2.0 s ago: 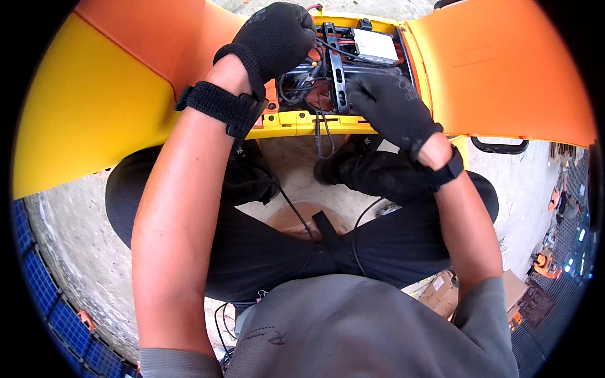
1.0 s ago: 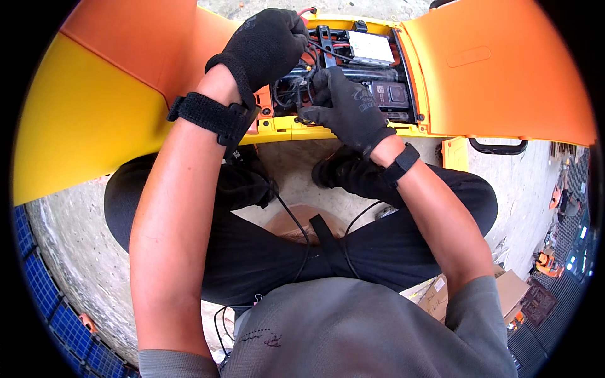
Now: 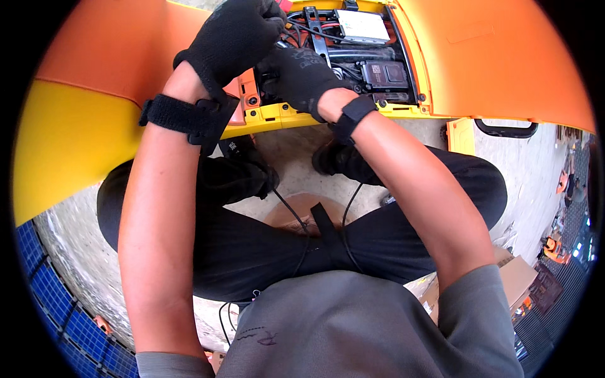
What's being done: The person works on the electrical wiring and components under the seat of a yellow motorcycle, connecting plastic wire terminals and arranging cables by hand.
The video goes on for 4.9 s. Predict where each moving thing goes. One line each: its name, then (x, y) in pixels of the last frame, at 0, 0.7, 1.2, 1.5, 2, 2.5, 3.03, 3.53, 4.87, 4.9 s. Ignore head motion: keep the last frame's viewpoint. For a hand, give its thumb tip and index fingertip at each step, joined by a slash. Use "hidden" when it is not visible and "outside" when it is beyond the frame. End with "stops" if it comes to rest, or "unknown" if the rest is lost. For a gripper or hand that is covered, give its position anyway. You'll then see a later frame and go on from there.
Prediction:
right hand: (267, 83)/(263, 66) (267, 73)/(258, 59) (261, 65)/(256, 54) (259, 64)/(253, 49) (264, 69)/(263, 56) (258, 65)/(260, 59) (259, 67)/(257, 54) (280, 71)/(278, 62) (285, 76)/(281, 65) (287, 76)/(282, 67)

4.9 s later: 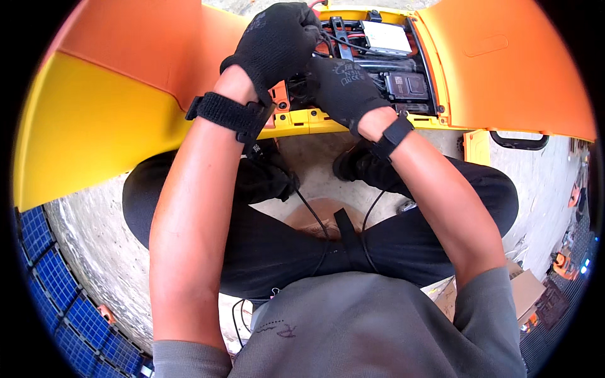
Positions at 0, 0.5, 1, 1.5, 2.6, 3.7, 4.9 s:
thin black cable with teal plug: hidden (301, 89) (316, 77) (323, 72) (313, 80) (311, 85) (307, 89)
left hand: (312, 30)/(309, 34) (311, 31)/(311, 28) (303, 38)/(304, 37) (313, 50)/(314, 47) (276, 53)/(278, 52) (302, 37)/(302, 35) (305, 38)/(306, 37)
right hand: (314, 85)/(309, 75) (320, 93)/(313, 81) (386, 64)/(379, 58) (348, 74)/(341, 66) (379, 67)/(375, 61) (338, 100)/(326, 78) (326, 82)/(328, 73)

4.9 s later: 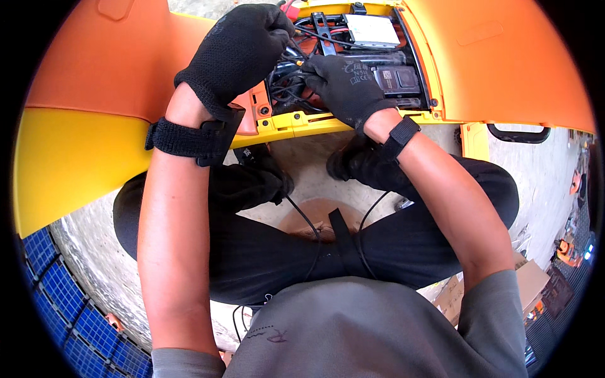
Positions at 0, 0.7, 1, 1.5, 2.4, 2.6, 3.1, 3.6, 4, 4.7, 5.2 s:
thin black cable with teal plug: (291, 90) (288, 90) (287, 86) (289, 85) (310, 50) (323, 45) (329, 50) (330, 55) (328, 59) stops
black cable with blue socket: hidden hidden hidden hidden (289, 67) (299, 58) (316, 43) (314, 50) (312, 55) stops
left hand: (283, 38)/(284, 36) (282, 37)/(285, 34) (282, 38)/(283, 36) (282, 40)/(283, 37) (297, 38)/(305, 41) (296, 48)/(311, 40) (300, 51)/(314, 41) (298, 58)/(313, 47) (298, 61)/(312, 51) (302, 63)/(310, 54) (295, 65)/(304, 57)
right hand: (310, 81)/(312, 71) (310, 93)/(301, 78) (307, 106)/(301, 96) (294, 118)/(304, 105) (316, 66)/(314, 53) (326, 59)/(320, 49) (336, 59)/(328, 47) (342, 57)/(329, 50) (340, 60)/(328, 51) stops

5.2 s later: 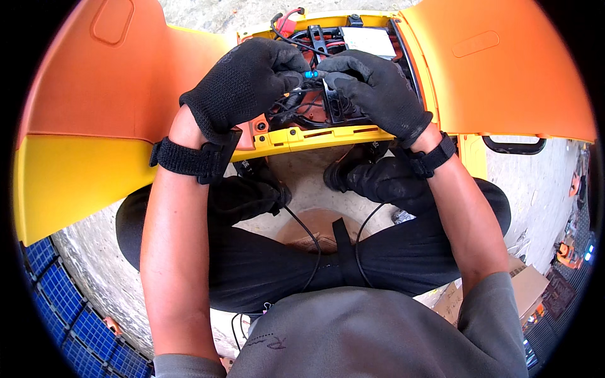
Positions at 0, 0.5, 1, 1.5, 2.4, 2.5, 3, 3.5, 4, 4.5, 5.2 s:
thin black cable with teal plug: (320, 76) (319, 78) (318, 80) (319, 82) (321, 93) (322, 96) (325, 100) (320, 89) (319, 77) (302, 118) (294, 117)
black cable with blue socket: (307, 75) (308, 77) (307, 79) (309, 82) (312, 93) (314, 95) (316, 98) (311, 87) (307, 71) (286, 117) (281, 116)
left hand: (291, 81)/(300, 72) (291, 81)/(299, 72) (294, 83)/(299, 74) (297, 82)/(303, 72) (305, 93)/(307, 84) (305, 94)/(308, 86) (312, 99)/(313, 88) (299, 88)/(303, 76) (292, 70)/(293, 65) (256, 63)/(251, 60) (270, 99)/(271, 96)
right hand: (333, 80)/(325, 68) (331, 82)/(327, 72) (331, 84)/(326, 73) (329, 88)/(323, 78) (331, 96)/(326, 86) (333, 99)/(326, 87) (334, 103)/(326, 89) (333, 93)/(328, 83) (331, 80)/(325, 72) (320, 119)/(317, 107) (314, 115)/(304, 112)

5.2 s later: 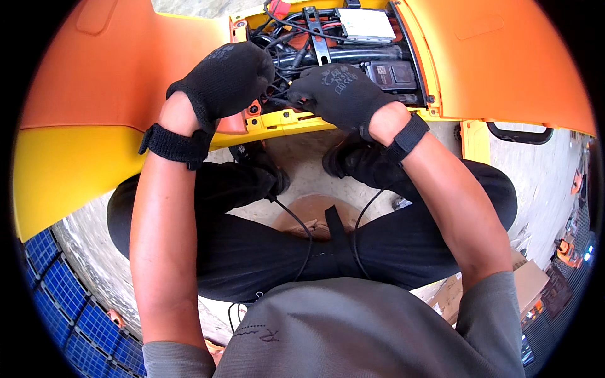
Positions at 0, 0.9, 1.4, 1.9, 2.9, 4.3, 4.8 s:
black cable with yellow socket: hidden hidden (288, 82) (289, 82) hidden (250, 17) (253, 21)
left hand: (262, 82)/(263, 78) (271, 107)/(274, 101) (258, 93)/(265, 86) (263, 87)/(261, 74) (284, 82)/(289, 69) (251, 22)/(261, 17) (253, 31)/(264, 25)
right hand: (309, 97)/(298, 94) (333, 60)/(326, 56) (323, 95)/(316, 91) (335, 66)/(330, 59) (353, 43)/(347, 41) (301, 55)/(282, 51) (319, 71)/(297, 65)

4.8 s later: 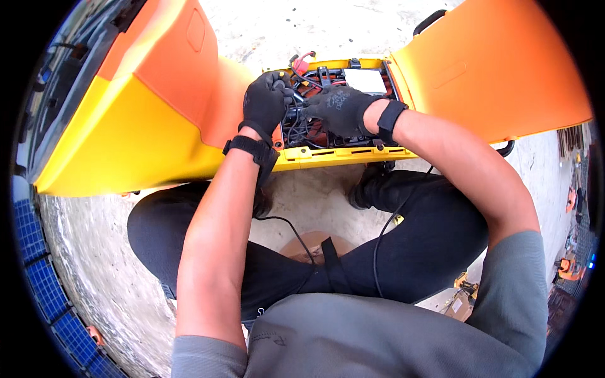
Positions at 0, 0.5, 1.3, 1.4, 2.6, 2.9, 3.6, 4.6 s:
black cable with yellow socket: (282, 75) (283, 75) (285, 74) (284, 74) (294, 78) (286, 75) (298, 85) (293, 81)
black cable with yellow plug: hidden (305, 84) (312, 92) (312, 92) (307, 85) (307, 86) (304, 85) (323, 92)
left hand: (281, 83)/(289, 79) (286, 83)/(292, 81) (287, 83)/(293, 80) (287, 82)/(293, 80) (292, 88)/(293, 80) (282, 83)/(284, 78) (291, 91)/(293, 88) (290, 86)/(289, 85)
right hand: (328, 120)/(311, 115) (317, 88)/(307, 85) (315, 96)/(310, 94) (314, 95)/(310, 93) (313, 88)/(304, 83) (313, 88)/(305, 81) (310, 88)/(304, 81) (338, 32)/(330, 33)

